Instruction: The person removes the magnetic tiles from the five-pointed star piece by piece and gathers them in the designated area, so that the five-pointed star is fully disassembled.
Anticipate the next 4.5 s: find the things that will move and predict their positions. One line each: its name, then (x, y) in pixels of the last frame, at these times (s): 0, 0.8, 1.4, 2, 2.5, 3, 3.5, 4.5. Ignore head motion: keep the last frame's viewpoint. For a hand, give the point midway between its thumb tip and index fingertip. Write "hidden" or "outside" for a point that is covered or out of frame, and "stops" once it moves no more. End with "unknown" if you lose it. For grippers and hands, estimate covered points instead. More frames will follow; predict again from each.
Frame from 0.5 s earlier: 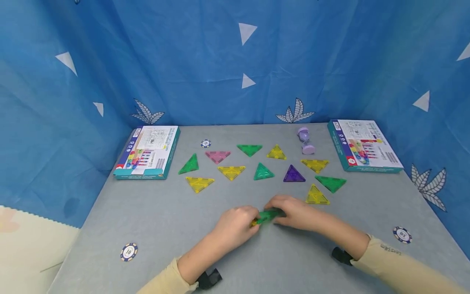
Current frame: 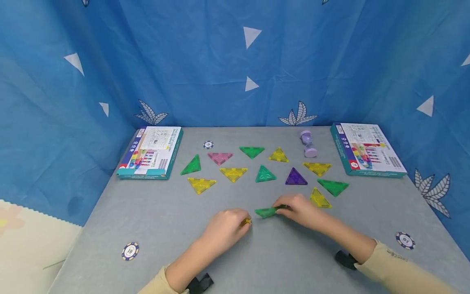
green triangular magnetic tile: (266, 212) (280, 201) stops
wide yellow triangular magnetic tile: (248, 220) (251, 223) (244, 227) (249, 199) (237, 195) stops
purple triangular magnetic tile: hidden hidden hidden (245, 227) (245, 227) (244, 227) (241, 226) (219, 200)
yellow triangular magnetic tile: hidden hidden hidden (236, 229) (235, 229) (233, 229) (231, 227) (176, 192)
left hand: (250, 227) (253, 228) (244, 232) (238, 233) (239, 233) (238, 232) (236, 231) (170, 192)
right hand: (275, 213) (285, 197) (244, 232) (258, 198) (246, 191) (258, 216) (242, 224) (224, 199)

